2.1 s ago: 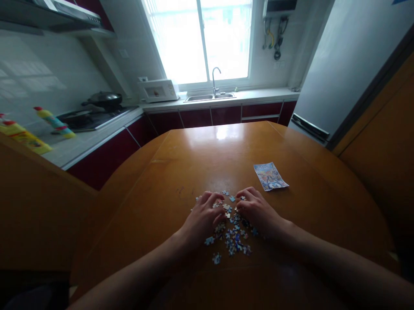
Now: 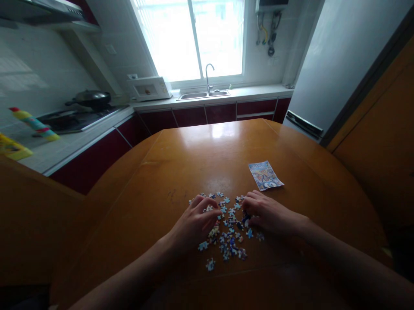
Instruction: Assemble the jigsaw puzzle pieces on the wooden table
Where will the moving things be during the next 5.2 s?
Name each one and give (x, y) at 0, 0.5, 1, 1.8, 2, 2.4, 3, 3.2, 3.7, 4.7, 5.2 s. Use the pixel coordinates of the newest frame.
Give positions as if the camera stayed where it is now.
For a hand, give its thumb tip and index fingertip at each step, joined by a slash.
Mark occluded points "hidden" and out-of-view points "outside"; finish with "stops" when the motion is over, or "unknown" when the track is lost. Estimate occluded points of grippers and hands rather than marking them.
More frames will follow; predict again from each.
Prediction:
pile of jigsaw puzzle pieces: (227, 227) (228, 231) (230, 231) (230, 231) (229, 231) (227, 228) (225, 231) (225, 230) (219, 228) (219, 230) (212, 228)
left hand: (217, 218)/(225, 216) (247, 223)/(245, 218) (241, 213)/(240, 212) (246, 220)/(250, 219) (238, 208)/(245, 202) (218, 239)/(227, 232) (218, 233)/(226, 225) (216, 233)/(222, 228) (211, 231)/(217, 207) (214, 229)/(216, 229) (188, 235)/(195, 234)
right hand: (250, 221)/(246, 217) (252, 219)/(250, 218) (252, 217)/(251, 219) (259, 218)/(257, 218) (273, 230)/(270, 225) (246, 225)/(240, 228) (238, 225)/(223, 219) (238, 224)/(230, 225) (229, 260)/(213, 240) (227, 235)/(221, 234) (211, 231)/(214, 231)

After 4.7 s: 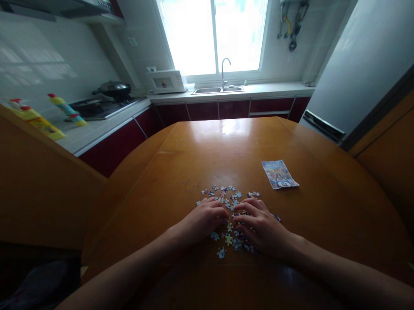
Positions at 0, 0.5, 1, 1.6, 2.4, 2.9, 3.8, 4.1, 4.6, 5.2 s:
pile of jigsaw puzzle pieces: (231, 220) (224, 218) (229, 219) (234, 220) (236, 220) (236, 224) (242, 235) (245, 233) (243, 234) (244, 247)
left hand: (225, 218)/(228, 219) (201, 221)/(207, 221) (214, 218)/(215, 220) (219, 221)/(219, 226) (230, 233)/(236, 222) (228, 217)/(230, 191) (255, 224)/(267, 203) (231, 272)/(243, 221) (237, 227)/(238, 195) (246, 218)/(256, 202)
right hand: (239, 225)/(233, 224) (222, 221)/(224, 221) (221, 214)/(218, 220) (255, 216)/(252, 221) (250, 265)/(239, 223) (252, 216)/(245, 194) (275, 184)/(265, 175) (266, 215)/(257, 197) (259, 210)/(256, 190) (272, 203)/(262, 198)

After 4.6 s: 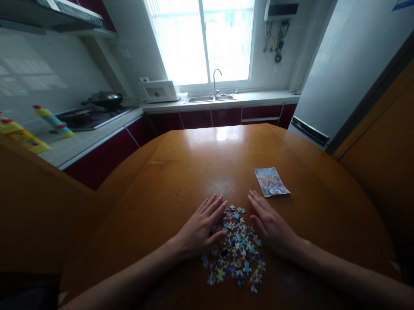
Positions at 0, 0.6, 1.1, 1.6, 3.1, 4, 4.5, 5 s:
pile of jigsaw puzzle pieces: (234, 246) (234, 260) stops
left hand: (228, 239)/(229, 205) (234, 230)/(246, 212) (221, 195)/(228, 202) (225, 203)/(226, 202) (227, 207)/(229, 207) (236, 245)/(239, 244) (235, 238)/(235, 240) (232, 209)/(232, 214)
right hand: (250, 220)/(246, 199) (262, 211)/(252, 207) (263, 238)/(258, 244) (240, 207)/(236, 209) (261, 220)/(263, 228) (247, 244)/(242, 250) (248, 247)/(244, 249) (245, 205)/(246, 207)

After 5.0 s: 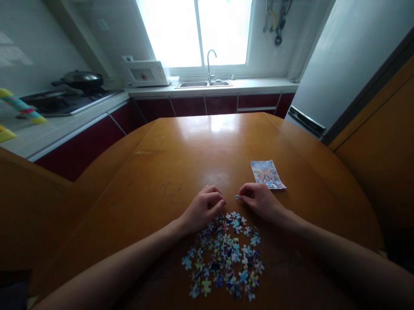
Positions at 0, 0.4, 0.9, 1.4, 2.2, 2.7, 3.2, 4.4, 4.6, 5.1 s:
puzzle reference picture card: (267, 175) (267, 174) (275, 170) (282, 172) stops
small light blue puzzle piece: (238, 197) (238, 196) (241, 187) stops
left hand: (225, 202)/(225, 207) (237, 201)/(237, 195) (240, 190)/(241, 187) (241, 190)/(241, 187) (238, 186)/(240, 185) (241, 192)/(241, 191) (240, 193)/(241, 194) (237, 189)/(240, 192) (237, 188)/(238, 190) (239, 193)/(243, 194)
right hand: (239, 197)/(239, 199) (252, 182)/(249, 178) (270, 181)/(266, 178) (245, 215)/(242, 216) (247, 199)/(246, 201) (245, 190)/(242, 192) (245, 192)/(245, 194) (251, 185)/(246, 186) (249, 186)/(245, 187) (243, 191)/(240, 188)

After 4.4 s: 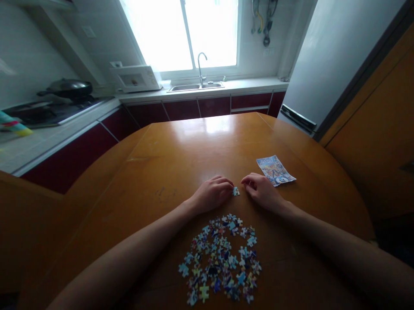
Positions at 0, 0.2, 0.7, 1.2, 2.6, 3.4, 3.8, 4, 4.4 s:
right hand: (245, 186)/(241, 187) (244, 187)/(240, 188) (237, 193)/(235, 190) (238, 191)/(236, 189) (245, 185)/(239, 187) (241, 189)/(239, 185) (246, 184)/(244, 185) stops

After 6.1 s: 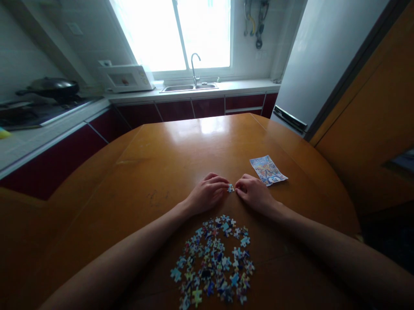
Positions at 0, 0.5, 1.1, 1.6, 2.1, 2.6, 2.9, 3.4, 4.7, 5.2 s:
left hand: (225, 190)/(232, 189) (224, 193)/(232, 191) (225, 192)/(233, 190) (224, 191)/(232, 189) (225, 189)/(230, 186) (223, 187)/(228, 185) (219, 184)/(222, 184) (217, 180)/(220, 181) (216, 182)/(219, 184) (215, 182)/(219, 184)
right hand: (237, 188)/(236, 191) (234, 190)/(235, 192) (233, 188)/(236, 192) (234, 188)/(236, 192) (235, 188)/(235, 192) (239, 182)/(238, 187) (239, 182)/(239, 187) (239, 181)/(240, 187) (228, 205)/(225, 207) (221, 240)/(218, 247)

